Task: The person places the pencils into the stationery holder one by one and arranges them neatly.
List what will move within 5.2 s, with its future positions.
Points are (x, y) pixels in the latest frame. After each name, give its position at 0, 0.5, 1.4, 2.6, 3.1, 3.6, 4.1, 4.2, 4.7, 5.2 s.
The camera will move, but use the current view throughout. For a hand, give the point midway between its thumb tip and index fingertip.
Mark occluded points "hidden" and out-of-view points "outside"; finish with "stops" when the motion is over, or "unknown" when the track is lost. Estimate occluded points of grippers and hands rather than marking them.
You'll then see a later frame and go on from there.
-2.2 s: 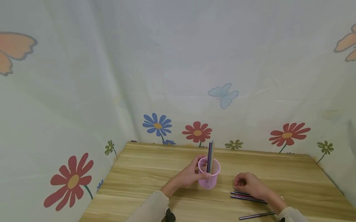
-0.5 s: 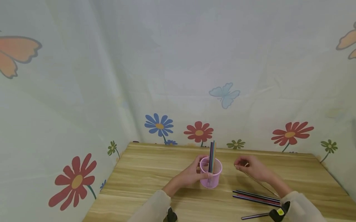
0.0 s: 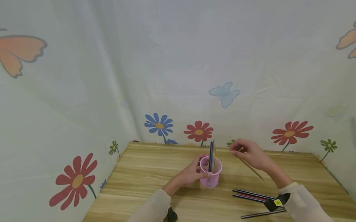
yellow pencil: (248, 165) (241, 160) (223, 147) (214, 160) (213, 161) (211, 161) (210, 161) (210, 160) hidden hidden
right hand: (226, 150) (221, 146) (221, 131) (211, 143) (209, 143) (207, 144) (206, 145) (207, 146) (208, 146) (217, 152)

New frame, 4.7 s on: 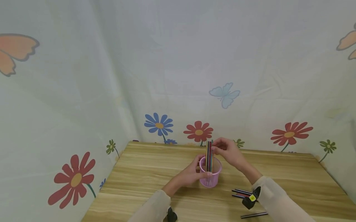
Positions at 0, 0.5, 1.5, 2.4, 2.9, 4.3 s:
black pencil: (257, 195) (257, 195) (257, 195) (259, 195) (260, 194) (239, 159)
right hand: (208, 146) (217, 153) (233, 185) (232, 187) (233, 183) (235, 137)

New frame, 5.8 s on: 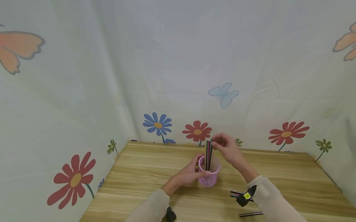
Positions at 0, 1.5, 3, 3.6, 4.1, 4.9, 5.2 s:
dark green pencil: (253, 197) (253, 197) (255, 196) (255, 196) (254, 194) (239, 165) (229, 153)
right hand: (208, 141) (225, 173) (226, 188) (226, 188) (226, 184) (221, 146) (220, 132)

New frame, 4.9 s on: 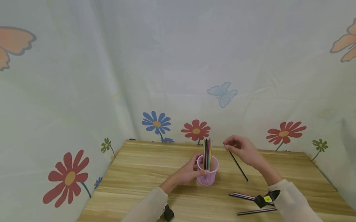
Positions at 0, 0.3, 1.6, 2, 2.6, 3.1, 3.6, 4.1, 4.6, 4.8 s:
dark green pencil: (237, 163) (228, 151) (212, 158) (209, 160) (209, 160) hidden hidden hidden hidden hidden
right hand: (220, 145) (219, 131) (210, 137) (207, 138) (206, 142) (210, 148) (221, 162) (228, 179) (231, 188) (231, 188)

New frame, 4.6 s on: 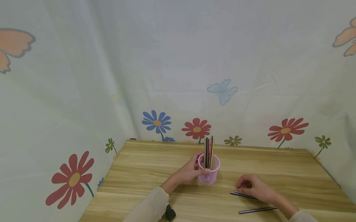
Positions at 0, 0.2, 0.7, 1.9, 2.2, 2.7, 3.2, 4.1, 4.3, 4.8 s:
red pencil: (257, 197) (257, 197) (258, 196) (259, 192) (258, 183) (241, 164) (229, 150) (213, 150) (212, 152) (210, 158)
right hand: (232, 187) (233, 186) (232, 187) (232, 181) (231, 166) (227, 144) (224, 131) (213, 129) (210, 132) (206, 137)

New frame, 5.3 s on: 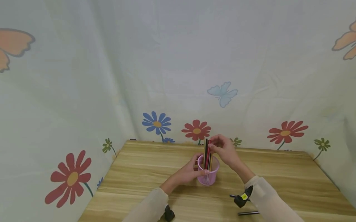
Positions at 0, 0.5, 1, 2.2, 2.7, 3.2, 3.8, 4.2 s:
dark blue striped pencil: (255, 202) (255, 202) (255, 202) (256, 202) (256, 202) (255, 192) (245, 163) (235, 149)
right hand: (205, 143) (209, 150) (220, 165) (229, 194) (230, 192) (230, 175) (227, 144) (225, 131)

